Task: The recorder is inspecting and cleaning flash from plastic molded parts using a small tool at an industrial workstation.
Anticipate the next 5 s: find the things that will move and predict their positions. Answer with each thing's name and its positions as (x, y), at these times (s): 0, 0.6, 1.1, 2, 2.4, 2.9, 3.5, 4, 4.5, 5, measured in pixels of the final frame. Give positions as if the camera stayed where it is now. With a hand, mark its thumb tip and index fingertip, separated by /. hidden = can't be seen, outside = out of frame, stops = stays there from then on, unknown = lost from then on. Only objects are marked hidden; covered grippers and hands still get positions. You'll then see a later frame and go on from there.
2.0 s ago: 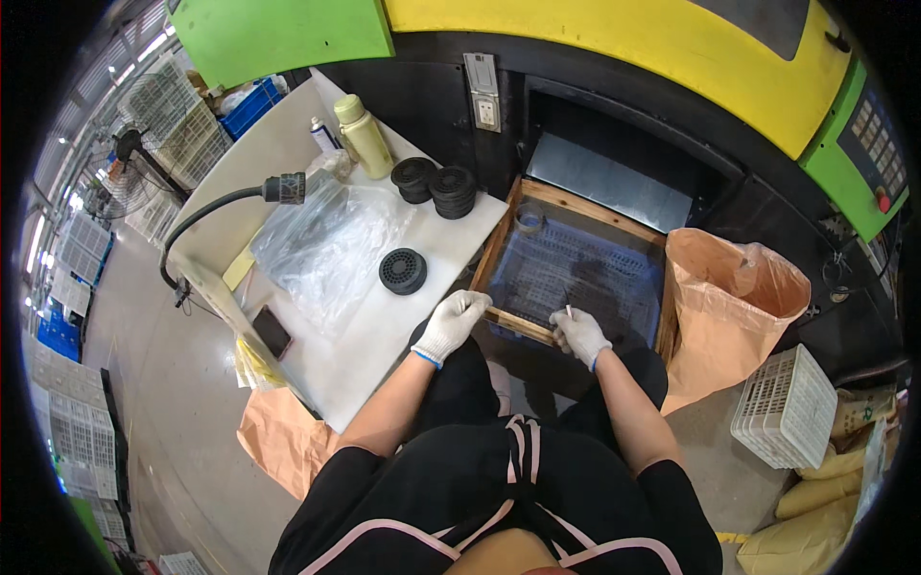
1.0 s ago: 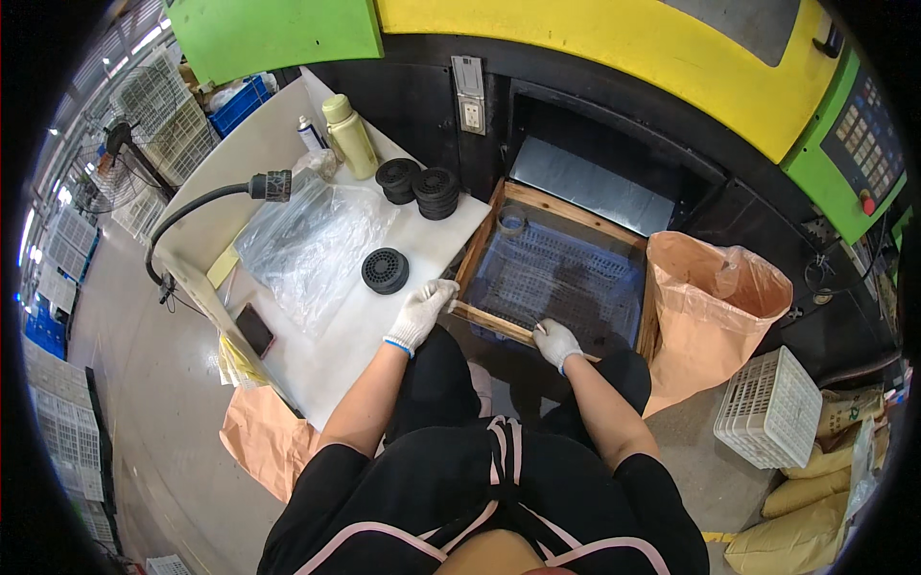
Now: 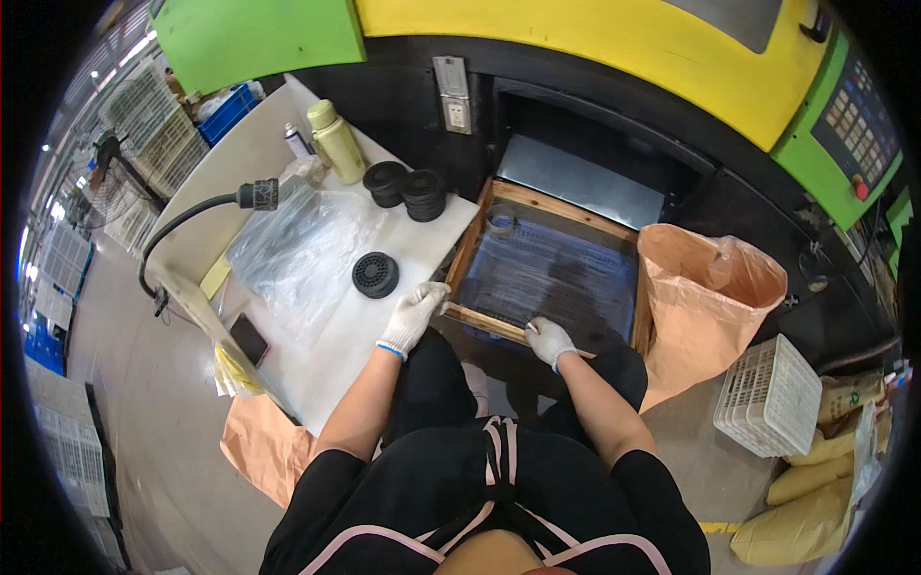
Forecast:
small trimming knife: (530, 328) (526, 328) (525, 328) (526, 328) (525, 327) (526, 328) (609, 311) (564, 282) (677, 275) (585, 288)
black round plastic grille: hidden hidden hidden hidden hidden (603, 331) (611, 321) (529, 322) (520, 326) (535, 309)
left hand: (441, 289)/(448, 293) (434, 289)/(442, 291) (435, 291)/(442, 292) (436, 293)/(443, 294) (437, 291)/(444, 293) (440, 295)/(447, 297) (441, 289)/(449, 292) (507, 311)/(517, 300) (505, 314)/(513, 303) (492, 298)/(499, 283)
right hand: (527, 330)/(531, 326) (523, 332)/(526, 329) (523, 331)/(526, 329) (523, 332)/(527, 331) (524, 331)/(526, 329) (525, 330)/(530, 328) (606, 318)/(612, 313) (546, 300)/(539, 293) (652, 265)/(634, 265) (560, 292)/(549, 306)

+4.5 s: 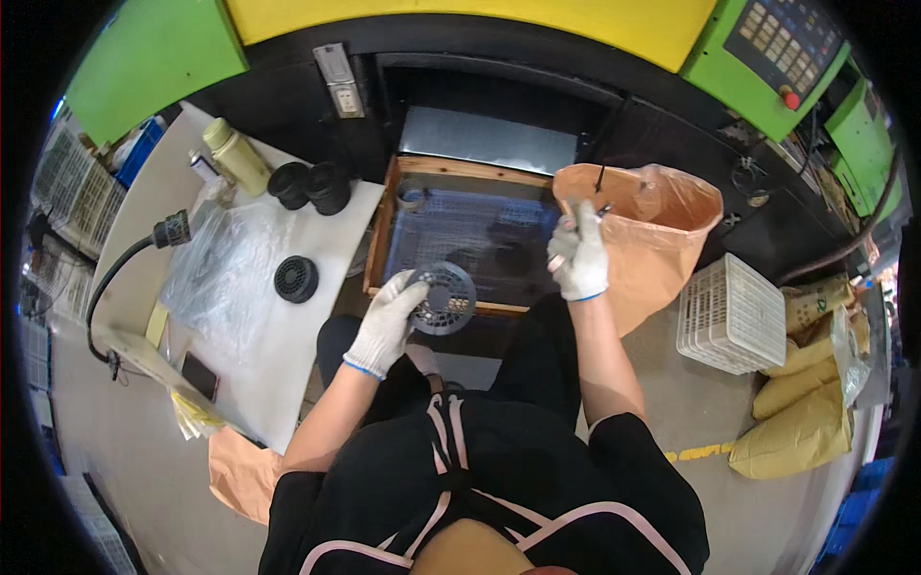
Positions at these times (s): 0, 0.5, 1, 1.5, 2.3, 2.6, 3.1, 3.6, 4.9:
small trimming knife: (600, 214) (499, 245) (464, 248) (449, 263) (452, 243) (468, 241) (469, 243) (442, 270) (498, 272)
black round plastic grille: (440, 298) (448, 277) (412, 281) (407, 290) (400, 295) (408, 272) (413, 279) (368, 280) (294, 277)
black round plastic grille: (515, 259) (515, 259) (515, 259) (515, 259) (515, 259) (515, 259) (515, 259) (515, 259) (500, 282)
left hand: (426, 288)/(433, 276) (406, 275)/(412, 259) (382, 262)/(397, 265) (388, 275)/(397, 277) (362, 257)/(388, 255) (384, 279)/(394, 266) (397, 300)/(404, 270) (356, 275)/(356, 254) (408, 337)/(404, 323)
right hand: (571, 208)/(552, 212) (473, 254)/(467, 271) (436, 260)/(433, 273) (418, 269)/(422, 281) (427, 264)/(420, 269) (445, 245)/(439, 258) (445, 250)/(436, 267) (426, 278)/(423, 281) (487, 286)/(495, 265)

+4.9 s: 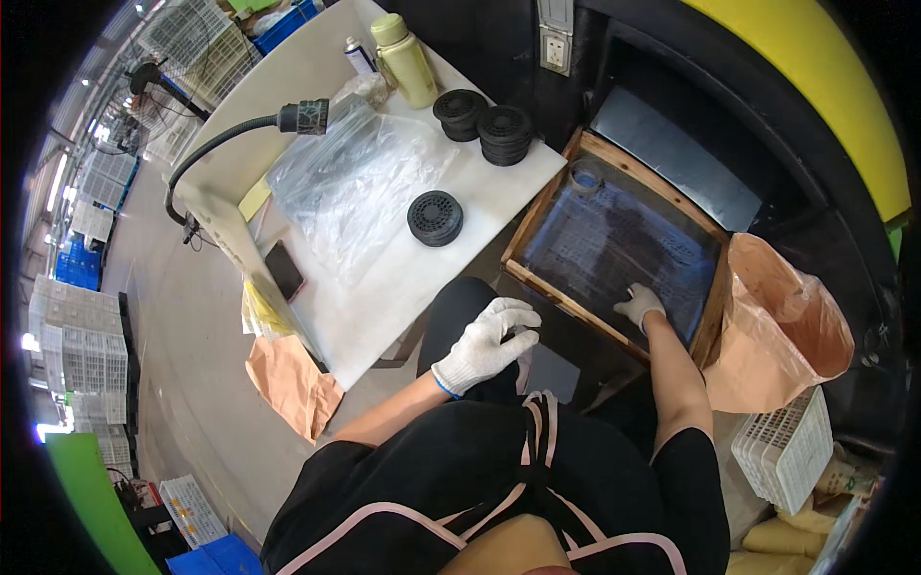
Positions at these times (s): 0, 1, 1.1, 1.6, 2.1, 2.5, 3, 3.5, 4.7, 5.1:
small trimming knife: (630, 293) (658, 308) (637, 319) (584, 343) (572, 356) (635, 326) (636, 307) (635, 308) (611, 318) (595, 319)
black round plastic grille: (627, 305) (575, 329) (560, 333) (547, 387) (533, 399) (528, 346) (567, 334) (564, 338) (550, 371) (542, 361)
left hand: (532, 337)/(534, 321) (532, 340)/(544, 313) (537, 331)/(546, 305) (552, 353)/(557, 348) (545, 357)/(550, 348) (518, 288)/(525, 286) (525, 293)/(538, 280) (544, 274)/(560, 293) (555, 291)/(559, 304) (530, 289)/(539, 297)
right hand: (615, 303)/(630, 284) (631, 314)/(608, 319) (606, 324)/(592, 324) (594, 339)/(587, 338) (587, 351)/(585, 354) (643, 310)/(614, 326) (606, 309)/(586, 316) (594, 317)/(588, 310) (574, 318)/(559, 329) (557, 317)/(549, 335)

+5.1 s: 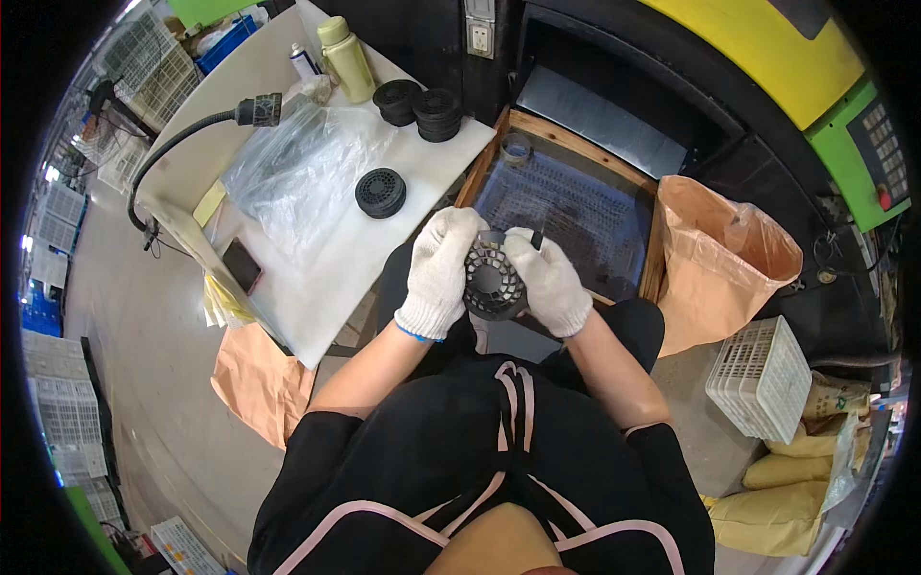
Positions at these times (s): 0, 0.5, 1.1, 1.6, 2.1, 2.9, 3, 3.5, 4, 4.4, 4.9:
small trimming knife: (535, 240) (562, 209) (564, 244) (565, 268) (542, 257) (547, 264) (546, 266) (538, 271) stops
black round plastic grille: (492, 276) (490, 245) (481, 261) (381, 190) stops
left hand: (472, 219)/(482, 227) (463, 229)/(470, 226) (458, 219)/(466, 225) (376, 185)/(361, 179) (359, 225)/(352, 216) (361, 236)/(355, 226) stops
right hand: (501, 241)/(497, 264) (534, 209)/(526, 223) (513, 224)/(493, 238) (548, 266)/(538, 278) (530, 262)/(528, 269) (540, 269)/(549, 259) stops

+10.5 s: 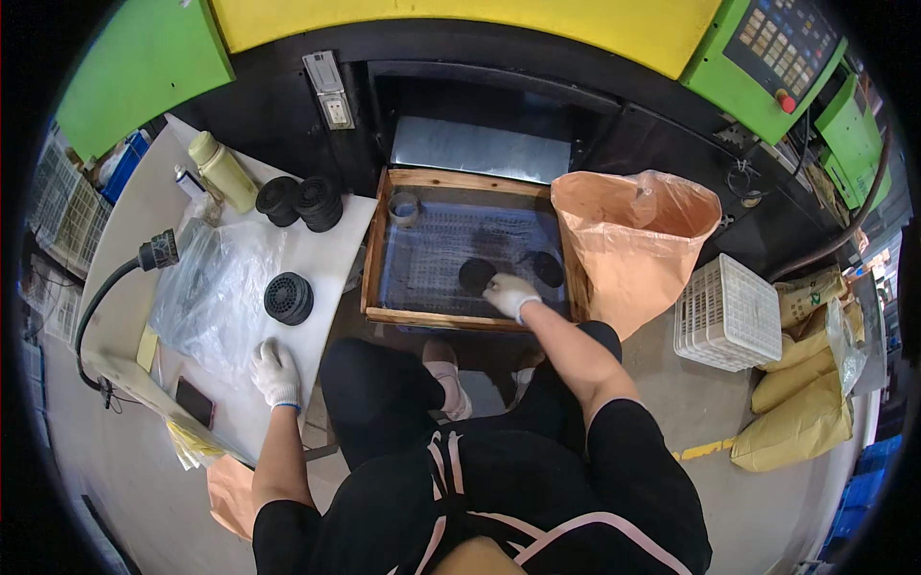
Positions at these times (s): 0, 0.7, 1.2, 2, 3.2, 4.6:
small trimming knife: (491, 286) (508, 239) (420, 242) hidden hidden (458, 302)
black round plastic grille: (541, 269) (519, 257) (449, 300) (442, 297) (420, 303) (448, 355)
left hand: (281, 349)/(272, 341) (279, 353)/(271, 344) (443, 308)/(421, 259) (417, 309)/(427, 276) (489, 236)/(488, 212) (435, 304)/(441, 299)
right hand: (487, 293)/(495, 287) (502, 248)/(505, 249) (424, 266)/(428, 244) (594, 184)/(571, 200) (404, 279)/(407, 269) (463, 293)/(469, 296)

